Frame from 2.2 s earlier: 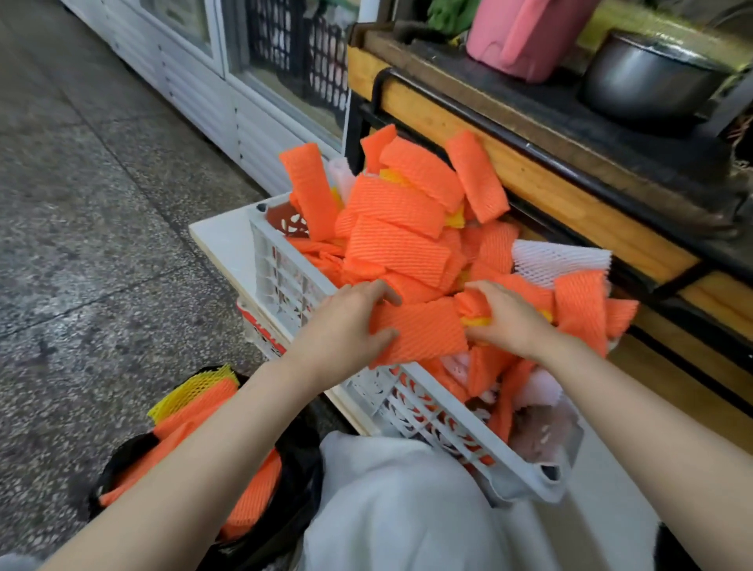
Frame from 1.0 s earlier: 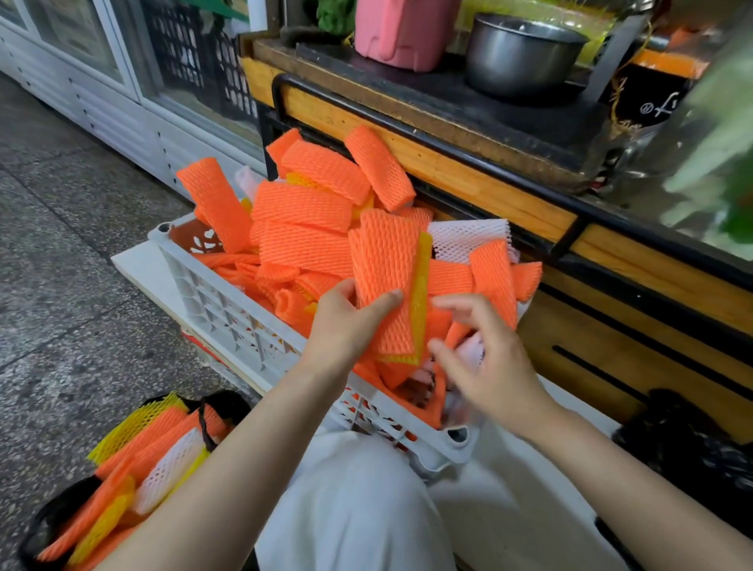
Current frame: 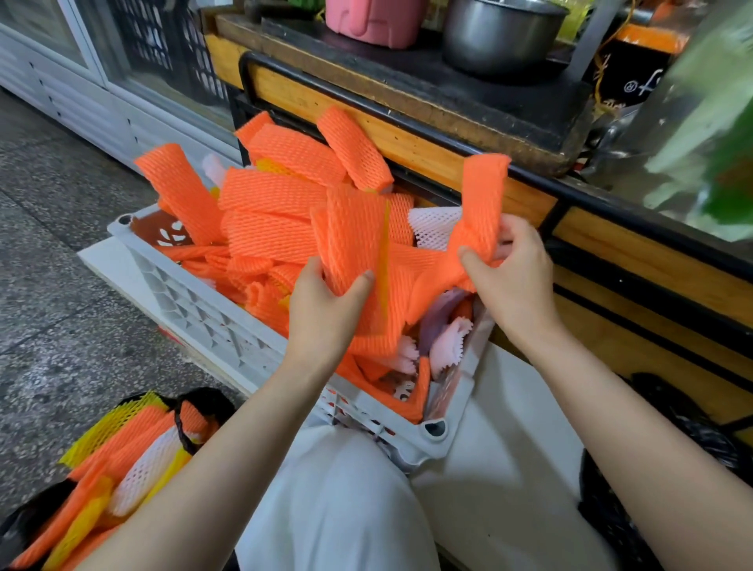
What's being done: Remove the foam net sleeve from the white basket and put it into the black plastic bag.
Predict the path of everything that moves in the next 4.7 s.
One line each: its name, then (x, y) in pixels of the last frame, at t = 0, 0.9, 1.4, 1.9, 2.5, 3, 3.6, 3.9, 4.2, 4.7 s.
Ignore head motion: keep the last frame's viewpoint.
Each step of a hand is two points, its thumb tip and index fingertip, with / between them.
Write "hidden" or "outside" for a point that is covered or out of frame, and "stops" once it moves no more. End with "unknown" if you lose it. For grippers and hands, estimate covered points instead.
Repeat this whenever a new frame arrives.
bunch of orange foam net sleeves: (356, 259) (160, 274) (53, 421) (52, 414) (158, 455) (175, 496) (186, 482) (185, 478) (170, 478) (165, 473)
black plastic bag of foam sleeves: (118, 489) (118, 489) (118, 489) (118, 489) (70, 505) (87, 522) (133, 509) (139, 511) (131, 516) (131, 516)
left hand: (361, 264)/(344, 257) (139, 326)/(101, 270) (59, 424)/(26, 426) (43, 436)/outside (149, 503)/(141, 455) (181, 519)/(195, 469) (165, 549)/(182, 497) (172, 519)/(184, 476) (166, 501)/(161, 477) (231, 271)/(229, 238)
right hand: (463, 244)/(482, 215) (175, 199)/(168, 220) (51, 503)/(58, 437) (174, 452)/(205, 415) (198, 419)/(203, 437) (184, 432)/(185, 437) (215, 420)/(216, 424) (207, 431)/(214, 421) (185, 429)/(189, 417) (302, 264)/(296, 229)

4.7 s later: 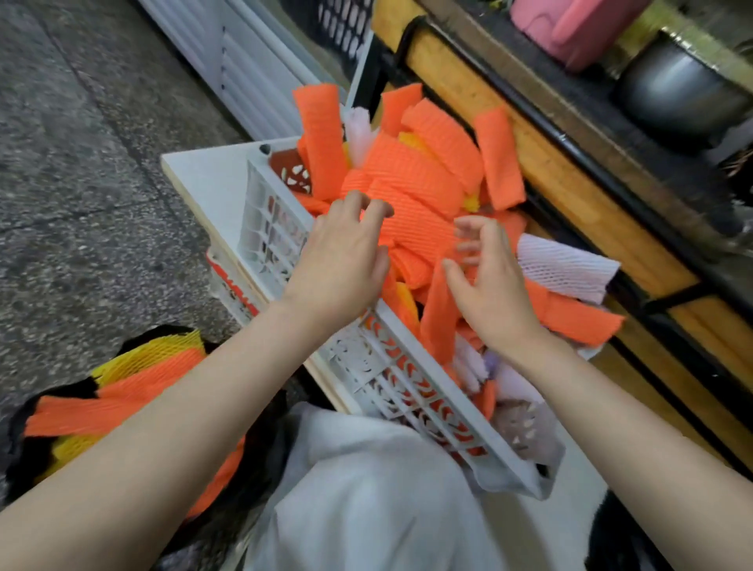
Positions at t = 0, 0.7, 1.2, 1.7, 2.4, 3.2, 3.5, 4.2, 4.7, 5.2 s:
bunch of orange and yellow foam net sleeves: (412, 226) (437, 236) (492, 336) (427, 363) (315, 361) (267, 415) (258, 418) (286, 395) (306, 384) (313, 384)
left hand: (380, 245)/(385, 210) (439, 225)/(420, 198) (462, 278)/(448, 275) (421, 341)/(421, 331) (315, 326)/(314, 329) (285, 382)/(290, 380) (276, 416)/(259, 386) (309, 380)/(275, 347) (322, 371)/(291, 340) (328, 351)/(307, 332)
right hand: (448, 260)/(455, 224) (457, 218)/(451, 189) (519, 324)/(515, 286) (445, 379)/(433, 350) (382, 272)/(389, 263) (294, 447)/(275, 443) (293, 422)/(301, 377) (422, 311)/(432, 285) (409, 321)/(411, 304) (483, 230)/(474, 208)

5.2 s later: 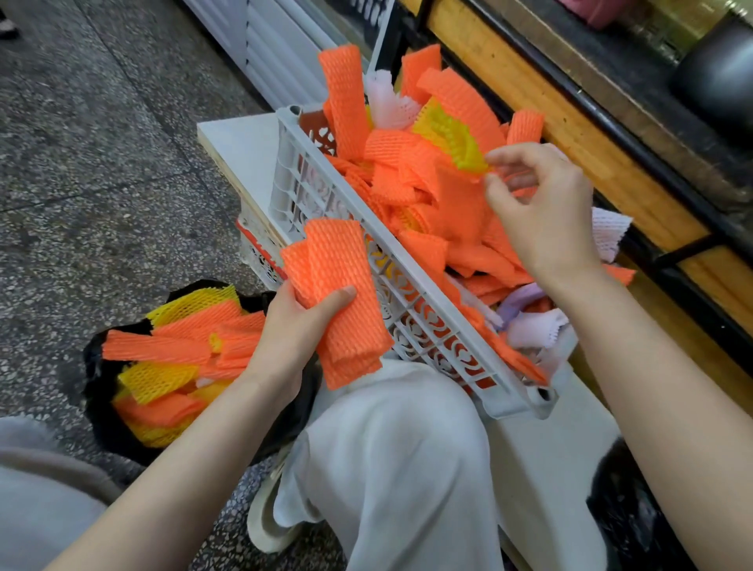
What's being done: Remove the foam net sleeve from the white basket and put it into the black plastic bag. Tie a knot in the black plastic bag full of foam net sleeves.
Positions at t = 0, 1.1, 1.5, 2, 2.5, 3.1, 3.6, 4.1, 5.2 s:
bunch of orange and yellow foam net sleeves: (340, 300) (166, 350) (129, 363) (117, 280) (216, 333) (133, 374) stops
black plastic bag of foam sleeves: (188, 371) (188, 371) (188, 371) (214, 374) (219, 373) (211, 392) (209, 396) (207, 398) (209, 405)
left hand: (350, 286)/(332, 273) (219, 345)/(206, 330) (213, 347)/(202, 351) (203, 324)/(168, 284) (255, 386)/(250, 351) (142, 376)/(102, 377) (213, 376)/(196, 371) (193, 381)/(193, 384) (174, 398)/(176, 386)
right hand: (491, 174)/(484, 154) (302, 322)/(308, 308) (226, 374)/(239, 358) (266, 329)/(273, 330) (275, 312)/(271, 319) (236, 358)/(238, 355) (215, 385)/(205, 370) (213, 402)/(205, 359) (193, 389)/(200, 388)

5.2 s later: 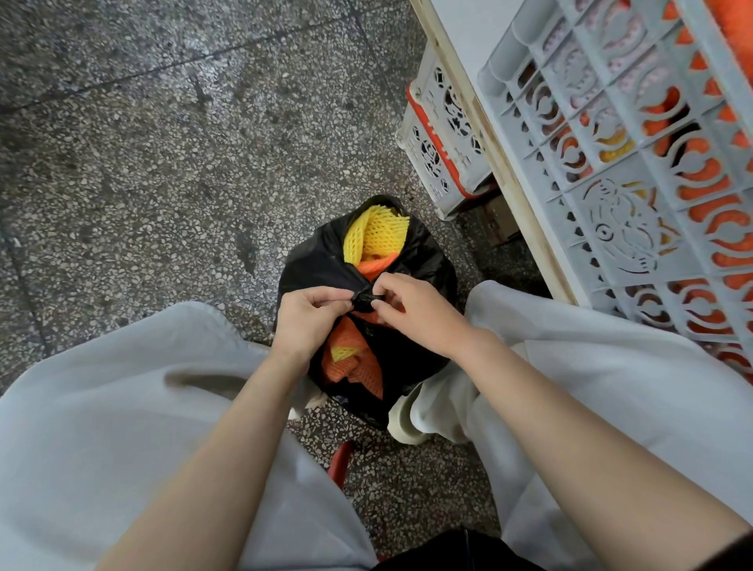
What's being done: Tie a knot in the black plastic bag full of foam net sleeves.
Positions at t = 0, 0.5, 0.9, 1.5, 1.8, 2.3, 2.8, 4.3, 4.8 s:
left hand: (349, 306)/(354, 296) (320, 298)/(326, 288) (340, 282)/(340, 285) (315, 273)/(321, 284) (341, 290)/(337, 308) (312, 286)/(321, 297) (346, 291)/(362, 299) (330, 292)/(325, 285) (324, 288)/(320, 277)
right hand: (370, 303)/(378, 303) (390, 289)/(394, 291) (385, 288)/(383, 292) (401, 295)/(407, 306) (407, 291)/(402, 297) (386, 303)/(384, 328) (366, 303)/(358, 286) (368, 311)/(365, 312) (371, 331)/(371, 310)

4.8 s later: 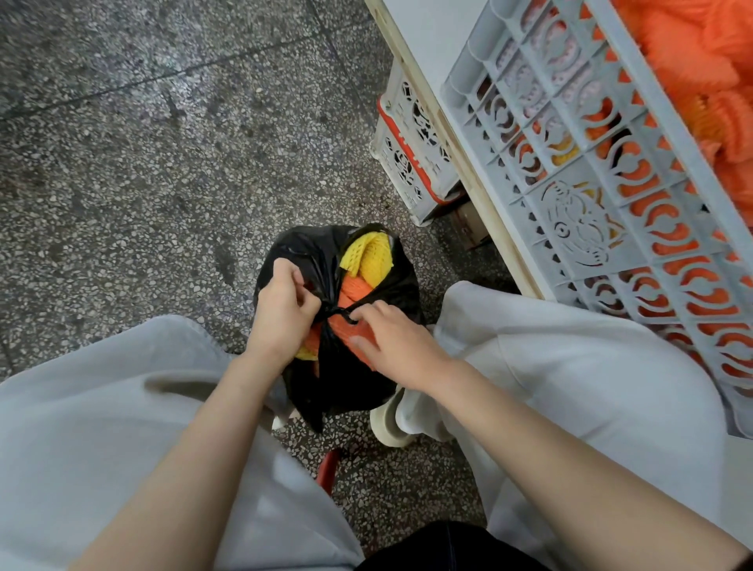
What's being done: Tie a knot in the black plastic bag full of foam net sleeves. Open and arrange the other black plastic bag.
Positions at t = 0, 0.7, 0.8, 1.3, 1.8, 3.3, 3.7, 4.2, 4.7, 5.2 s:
black plastic bag of foam sleeves: (339, 318) (367, 283) (378, 271) (392, 260) (379, 233) stops
left hand: (303, 293)/(298, 282) (365, 247)/(369, 234) (372, 242)/(377, 228) (394, 243)/(388, 212) (653, 237)/(729, 173) (742, 544)/outside outside outside unknown
right hand: (350, 332)/(350, 313) (407, 251)/(410, 251) (418, 243)/(420, 241) (448, 246)/(447, 222) (689, 281)/(739, 206) outside outside outside unknown

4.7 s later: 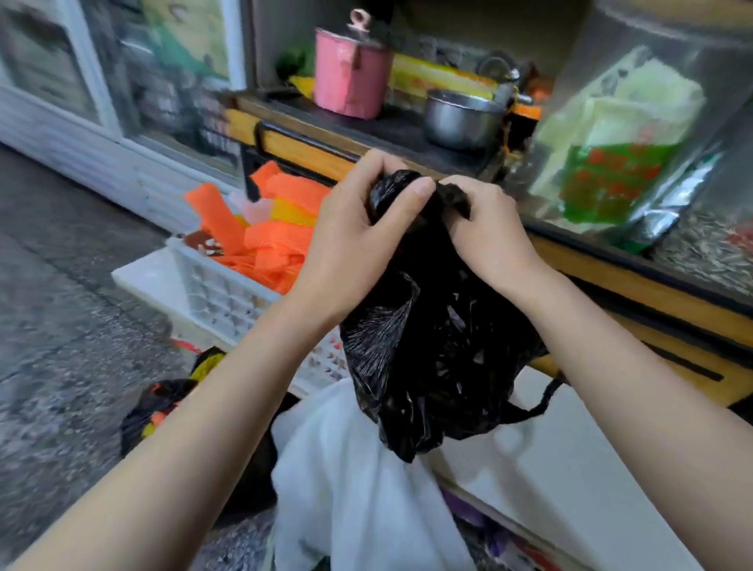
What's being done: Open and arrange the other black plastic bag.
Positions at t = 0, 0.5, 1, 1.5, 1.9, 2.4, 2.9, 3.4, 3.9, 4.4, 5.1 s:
black plastic bag of foam sleeves: (165, 414) (165, 414) (165, 414) (165, 414) (165, 414) (165, 414) (189, 429) (221, 413) (277, 414) (568, 410) outside
empty black plastic bag: (438, 324) (59, 455) outside outside outside (72, 556) (32, 528) (74, 454) (12, 450) (347, 460) outside
left hand: (407, 182)/(392, 205) outside outside outside (47, 480)/(35, 489) (56, 470)/(58, 479) (31, 438)/(35, 454) (122, 369)/(123, 380) (237, 240)/(241, 249) (695, 53)/(686, 92) outside
right hand: (428, 205)/(412, 211) (76, 327)/(56, 343) (78, 523)/(92, 453) (143, 477)/(138, 479) (169, 467)/(159, 470) (173, 453)/(170, 447) (170, 419)/(173, 387) (192, 409)/(194, 397) (263, 323)/(252, 324) (605, 238)/(600, 231) outside

